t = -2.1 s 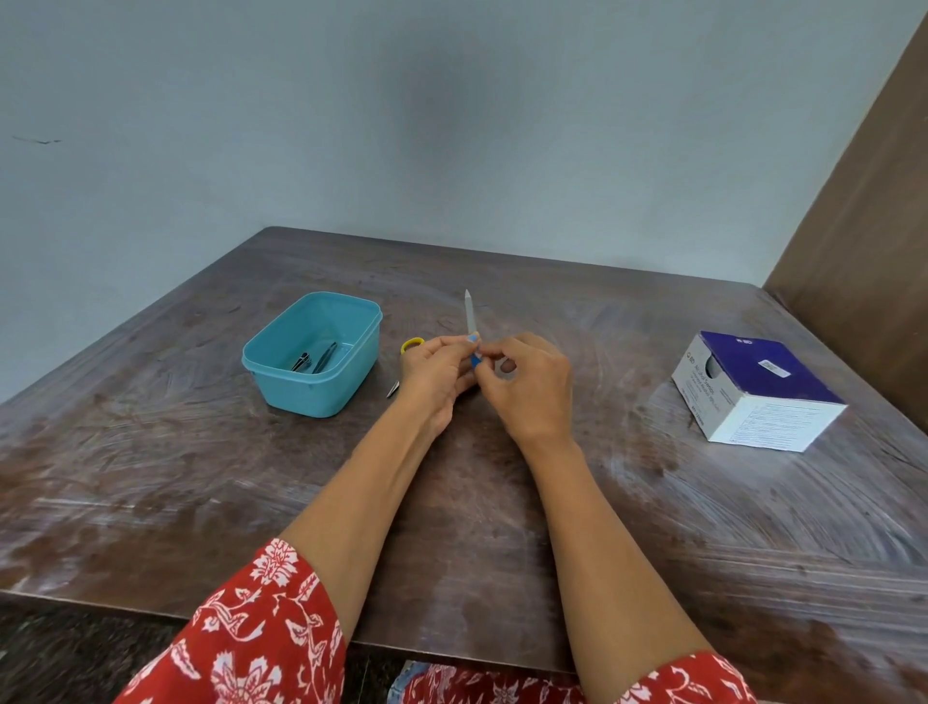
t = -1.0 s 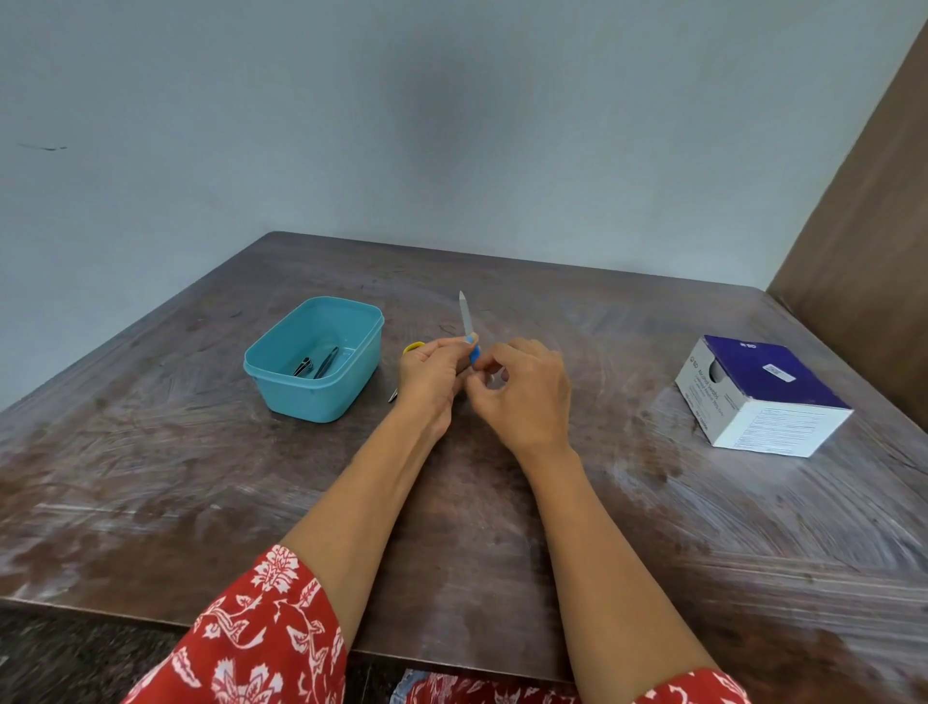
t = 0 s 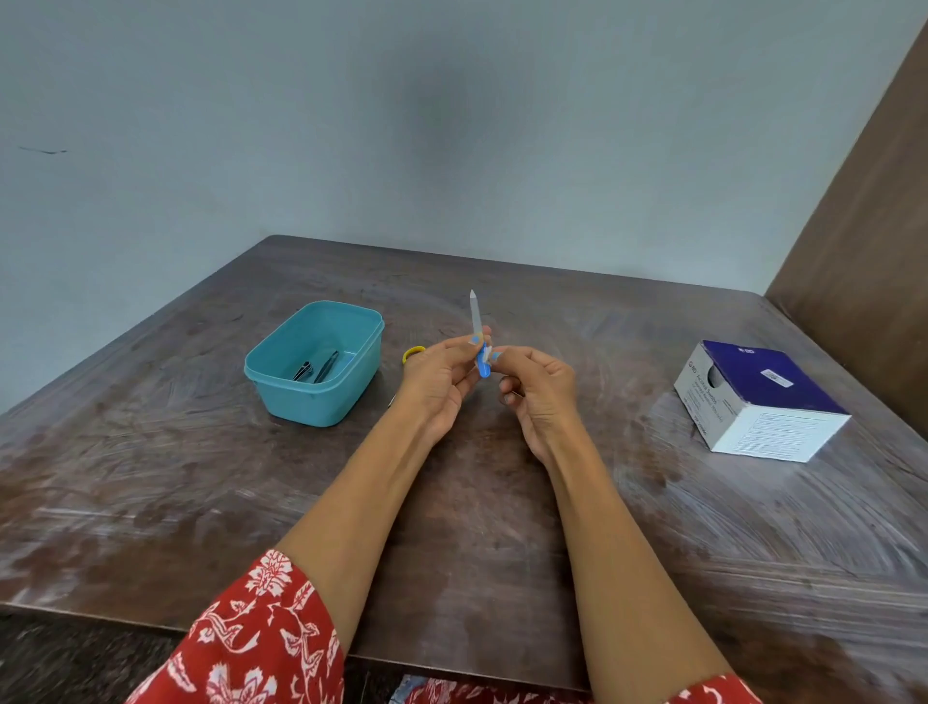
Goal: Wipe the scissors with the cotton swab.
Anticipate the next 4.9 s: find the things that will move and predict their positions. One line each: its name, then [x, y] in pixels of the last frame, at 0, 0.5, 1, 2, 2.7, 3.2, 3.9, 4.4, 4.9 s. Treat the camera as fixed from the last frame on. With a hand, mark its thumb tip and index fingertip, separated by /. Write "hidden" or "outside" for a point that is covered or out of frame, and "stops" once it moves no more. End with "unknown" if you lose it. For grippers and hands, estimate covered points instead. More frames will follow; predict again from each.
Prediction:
metal nail file with blue handle: [478, 332] [480, 332] [484, 332] [477, 329] [468, 322] [329, 283] [337, 334] [342, 364] [342, 364]
small yellow-handled scissors: [407, 361] [407, 361] [407, 361] [407, 361] [407, 361] [407, 361] [407, 361] [443, 356] [471, 352]
small white cotton swab pad: [490, 356] [485, 368] [488, 357] [481, 373] [476, 384] [479, 377] [488, 361] [497, 349] [506, 350]
left hand: [480, 344]/[490, 337] [481, 343]/[490, 339] [484, 345]/[491, 341] [477, 344]/[486, 336] [472, 333]/[479, 327] [336, 279]/[332, 296] [327, 310]/[323, 322] [457, 369]/[429, 348] [457, 351]/[467, 344]
right hand: [487, 356]/[486, 354] [480, 366]/[496, 366] [484, 357]/[516, 344] [477, 365]/[504, 358] [471, 381]/[500, 368] [475, 375]/[503, 367] [488, 358]/[502, 349] [495, 347]/[498, 340] [505, 357]/[509, 342]

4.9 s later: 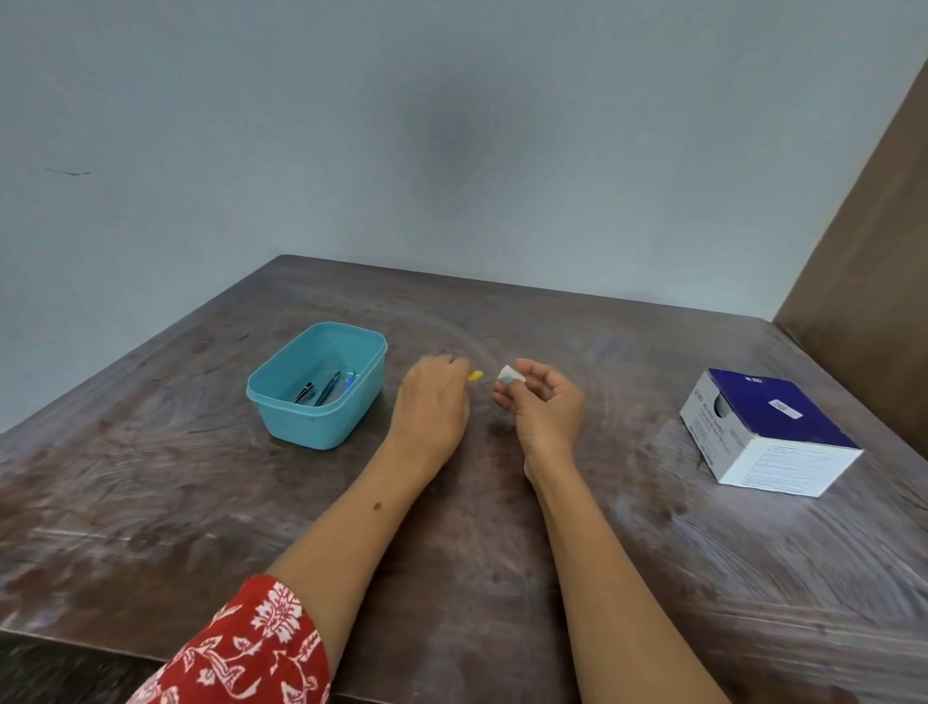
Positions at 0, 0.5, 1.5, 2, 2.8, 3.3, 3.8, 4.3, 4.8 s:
small yellow-handled scissors: [473, 377] [485, 369] [494, 384] [488, 380] [502, 387] [496, 385] [506, 399] [506, 402] [510, 392]
small white cotton swab pad: [509, 375] [512, 365] [511, 360] [520, 366] [516, 365] [512, 365] [520, 361] [516, 368] [523, 359]
left hand: [459, 375]/[469, 368] [476, 377]/[493, 357] [495, 385]/[493, 377] [489, 381]/[485, 372] [504, 393]/[503, 384] [498, 390]/[496, 380] [505, 404]/[508, 392] [504, 410]/[506, 397] [510, 412]/[510, 400]
right hand: [508, 381]/[511, 367] [510, 373]/[515, 362] [511, 359]/[512, 352] [502, 368]/[537, 371] [514, 379]/[534, 365] [519, 367]/[530, 351] [515, 365]/[545, 355] [513, 371]/[541, 360] [520, 363]/[557, 355]

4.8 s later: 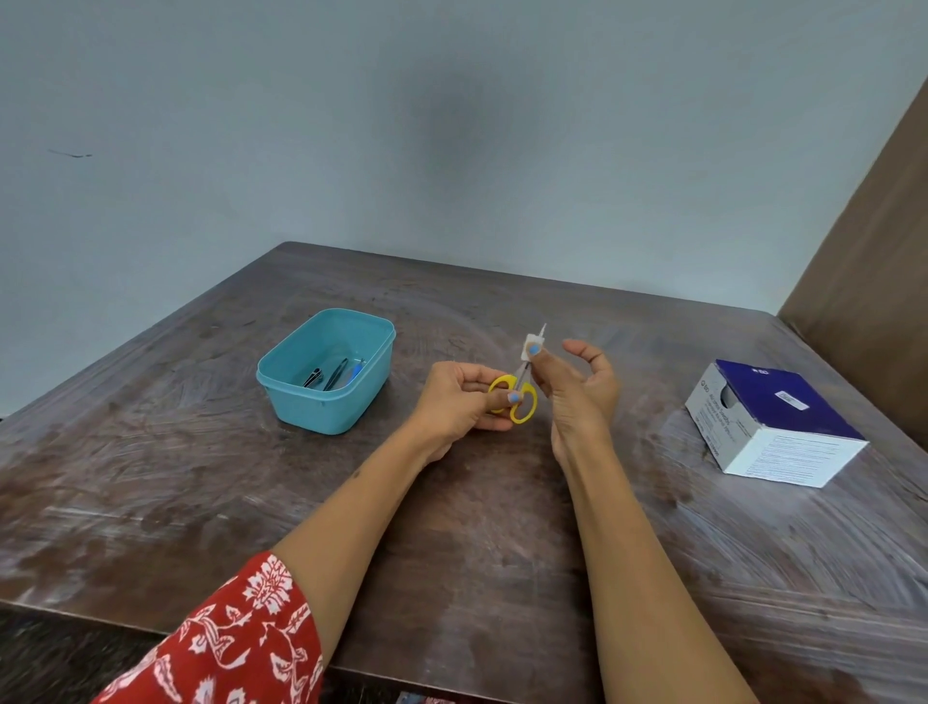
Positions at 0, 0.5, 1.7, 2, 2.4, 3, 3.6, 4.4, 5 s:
small yellow-handled scissors: [521, 379] [511, 371] [522, 378] [527, 382] [527, 384] [514, 377] [527, 361] [526, 362] [530, 374]
small white cotton swab pad: [532, 347] [516, 354] [534, 346] [546, 344] [550, 342] [527, 351] [536, 345] [536, 346] [559, 338]
right hand: [529, 351]/[566, 344] [512, 361]/[544, 345] [531, 347]/[575, 338] [542, 341]/[588, 334] [545, 343]/[590, 336] [523, 351]/[564, 340] [535, 343]/[578, 339] [533, 341]/[582, 336] [559, 330]/[607, 335]

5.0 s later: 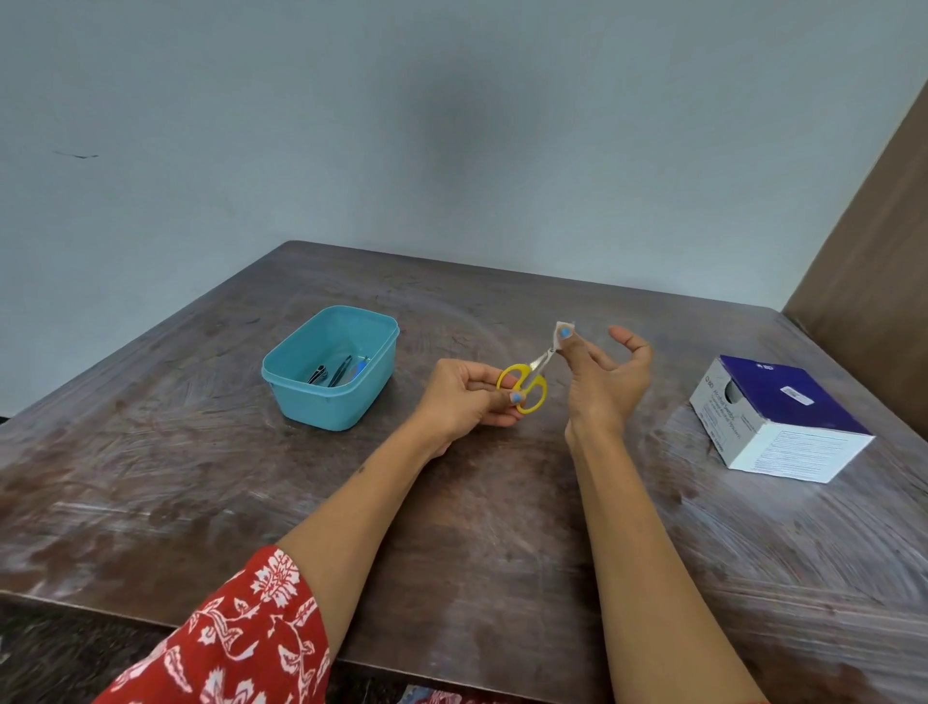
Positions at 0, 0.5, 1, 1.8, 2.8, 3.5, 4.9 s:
small yellow-handled scissors: [534, 370] [513, 352] [509, 345] [507, 338] [480, 356] [479, 352] [511, 365]
small white cotton swab pad: [563, 334] [526, 353] [516, 360] [517, 350] [503, 360] [508, 353] [524, 340]
left hand: [520, 400]/[521, 389] [504, 379]/[502, 370] [501, 374]/[499, 363] [499, 369]/[501, 360] [482, 350]/[485, 342] [480, 348]/[483, 337] [506, 384]/[505, 374]
right hand: [562, 326]/[611, 330] [525, 353]/[565, 341] [514, 358]/[550, 342] [518, 350]/[522, 344] [510, 359]/[508, 350] [507, 359]/[508, 349] [534, 340]/[529, 331]

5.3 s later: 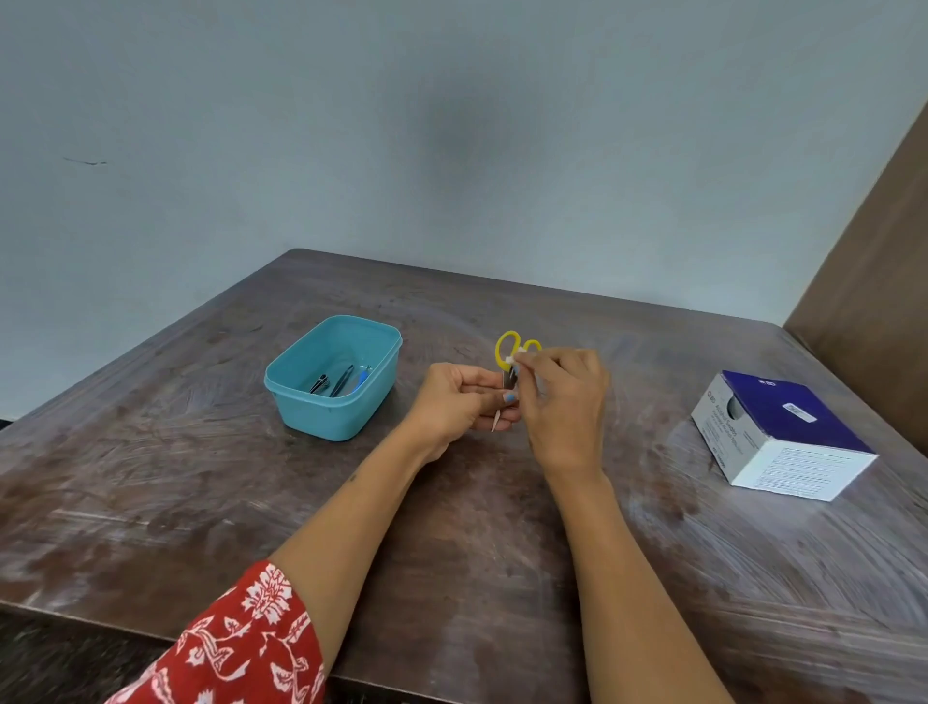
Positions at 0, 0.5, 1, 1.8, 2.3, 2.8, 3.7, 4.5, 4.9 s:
small yellow-handled scissors: [510, 375] [513, 380] [511, 376] [508, 368] [513, 377] [518, 385] [521, 389] [511, 367] [521, 394]
small white cotton swab pad: [512, 359] [517, 361] [514, 362] [527, 354] [540, 356] [545, 354] [537, 356] [501, 358] [522, 357]
left hand: [511, 400]/[515, 391] [514, 406]/[516, 396] [513, 405]/[513, 394] [511, 392]/[512, 384] [513, 401]/[514, 391] [516, 408]/[521, 401] [521, 412]/[523, 404] [510, 405]/[521, 398] [520, 421]/[523, 411]
right hand: [521, 365]/[517, 358] [525, 361]/[522, 361] [527, 363]/[519, 362] [527, 363]/[531, 356] [541, 361]/[547, 353] [549, 354]/[549, 343] [543, 354]/[539, 351] [512, 360]/[502, 355] [533, 354]/[527, 351]

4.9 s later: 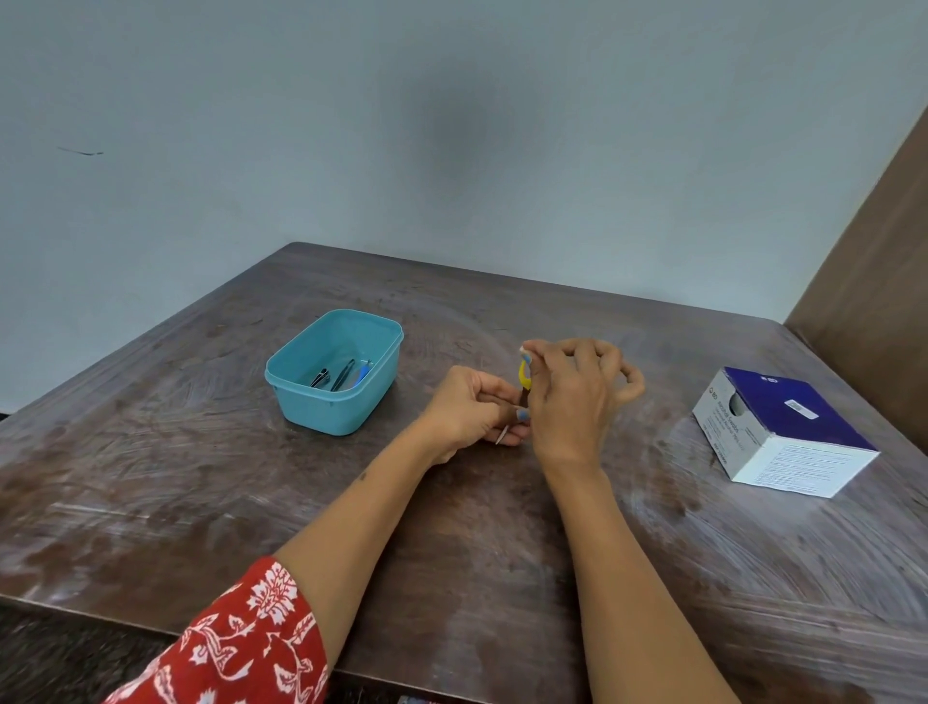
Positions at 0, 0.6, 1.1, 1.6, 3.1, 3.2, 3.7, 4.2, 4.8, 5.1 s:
small yellow-handled scissors: [523, 389] [519, 373] [507, 356] [492, 350] [496, 362] [502, 361] [511, 367] [511, 363] [513, 376] [518, 384]
small white cotton swab pad: [525, 353] [531, 353] [505, 362] [494, 375] [522, 367] [530, 368] [554, 347] [502, 366] [510, 370] [525, 361]
left hand: [522, 416]/[525, 407] [521, 398]/[523, 391] [506, 384]/[513, 372] [490, 360]/[499, 363] [481, 380]/[489, 326] [482, 377]/[495, 339] [505, 384]/[508, 377] [511, 390]/[517, 377] [506, 401]/[521, 390] [516, 406]/[521, 394]
right hand: [536, 350]/[530, 346] [538, 351]/[534, 351] [518, 370]/[505, 362] [501, 384]/[490, 376] [518, 366]/[519, 367] [525, 363]/[526, 358] [555, 348]/[566, 341] [518, 374]/[503, 361] [513, 378]/[509, 372] [528, 371]/[524, 365]

